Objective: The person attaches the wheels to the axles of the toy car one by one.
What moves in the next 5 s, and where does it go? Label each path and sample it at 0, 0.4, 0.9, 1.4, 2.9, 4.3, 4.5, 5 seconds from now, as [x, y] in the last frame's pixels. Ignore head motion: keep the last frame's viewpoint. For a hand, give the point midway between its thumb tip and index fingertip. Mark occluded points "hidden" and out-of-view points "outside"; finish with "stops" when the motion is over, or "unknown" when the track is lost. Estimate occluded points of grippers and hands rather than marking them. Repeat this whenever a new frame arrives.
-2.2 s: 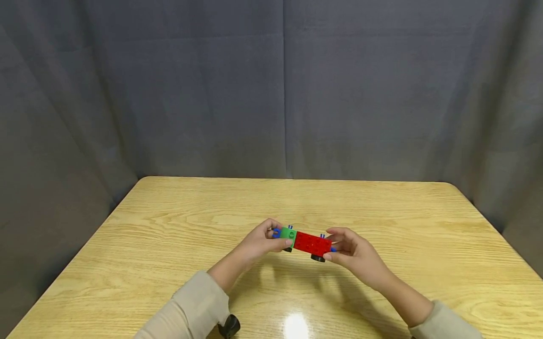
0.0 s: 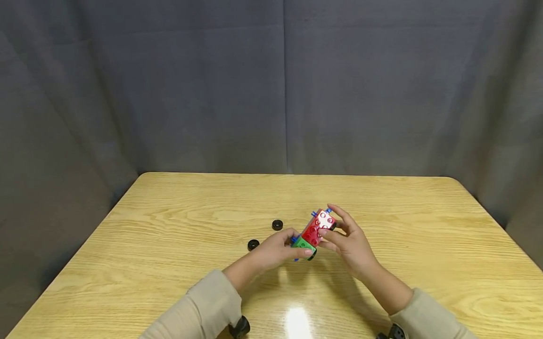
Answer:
red and green toy car: [313, 234] [319, 240] [323, 243] [324, 243] [321, 247] stops
small black wheel: [253, 245] [253, 245] hidden hidden [253, 245] [263, 225] [266, 226] [269, 224]
left hand: [307, 243] [298, 245] [279, 241] [270, 238] [257, 241] [266, 226] [271, 224] [275, 224]
right hand: [323, 214] [324, 218] [330, 220] [329, 223] [326, 226] [321, 222] stops

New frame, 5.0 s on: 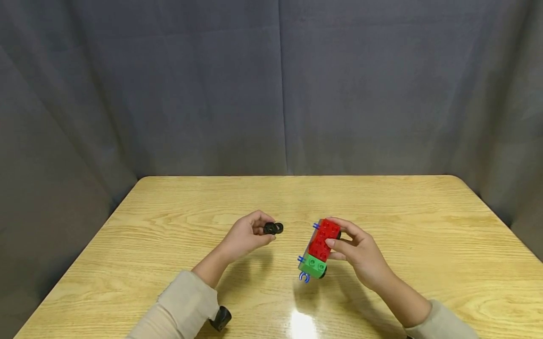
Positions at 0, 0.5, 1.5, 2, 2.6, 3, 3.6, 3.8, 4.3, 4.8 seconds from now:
red and green toy car: [320, 249] [319, 249] [319, 251] [316, 253] [314, 256] [315, 257] [314, 260] [314, 263] [308, 266] [307, 266]
small black wheel: [270, 228] [273, 230] [287, 225] [298, 230] [301, 230] [304, 231] [302, 234] [303, 237] [298, 239] [296, 240]
left hand: [276, 227] [278, 230] [291, 215] [301, 227] [303, 227] [306, 229] [304, 232] [304, 235] [299, 240] [298, 242]
right hand: [323, 227] [322, 228] [324, 225] [323, 228] [320, 234] [321, 234] [317, 236] [317, 239] [313, 242] [310, 241]

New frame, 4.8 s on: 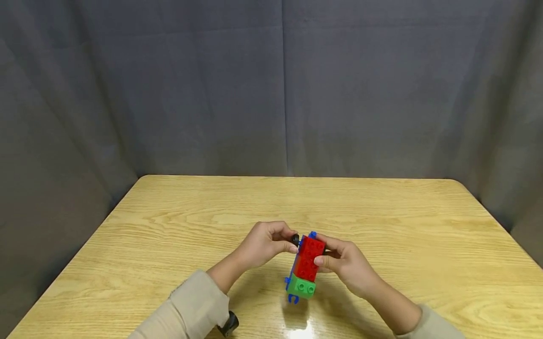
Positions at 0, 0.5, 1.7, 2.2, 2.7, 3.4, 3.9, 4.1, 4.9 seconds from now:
red and green toy car: [306, 266] [306, 266] [309, 249] [318, 250] stops
small black wheel: [295, 240] [299, 241] [302, 225] [309, 228] stops
left hand: [297, 242] [301, 241] [302, 223] [294, 214] [281, 216] [281, 223] stops
right hand: [310, 242] [311, 240] [313, 232] [320, 233] [325, 230] stops

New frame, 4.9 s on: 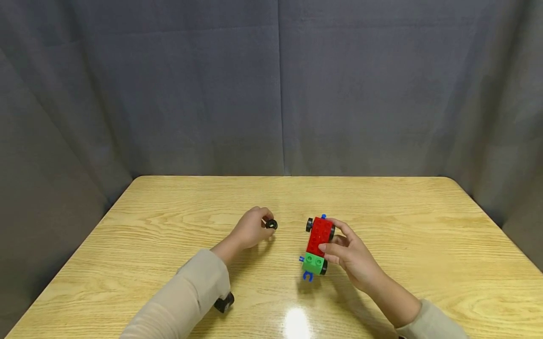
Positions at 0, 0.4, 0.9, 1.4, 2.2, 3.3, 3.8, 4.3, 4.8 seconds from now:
small black wheel: [271, 224] [274, 227] [280, 230] [287, 235] [295, 247] stops
left hand: [276, 222] [277, 226] [283, 229] [288, 233] [295, 242] stops

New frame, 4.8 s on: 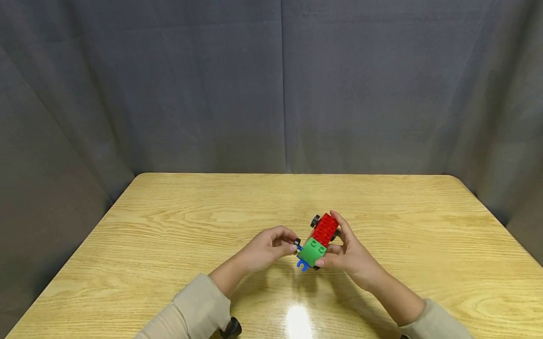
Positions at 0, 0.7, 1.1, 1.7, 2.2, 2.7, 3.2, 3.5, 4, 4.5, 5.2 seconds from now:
red and green toy car: [318, 241] [318, 239] [317, 238] [317, 238] [320, 231] [317, 231] [316, 232] [314, 232] [312, 231] [311, 234] [315, 242]
small black wheel: [315, 220] [315, 216] [314, 215] [313, 215] [317, 210] [319, 212] [323, 215] [327, 217] hidden hidden [328, 232]
small black wheel: [296, 244] [296, 242] [295, 243] [297, 245] [297, 236] [295, 232] [293, 230] hidden hidden hidden hidden
left hand: [297, 239] [297, 239] [296, 239] [298, 241] [301, 232] [302, 230] [297, 229] [292, 226] [290, 224] [295, 226] [298, 237]
right hand: [322, 230] [319, 233] [318, 233] [316, 231] [320, 224] [322, 221] [332, 217] [332, 219] [330, 224] [327, 229] [329, 236]

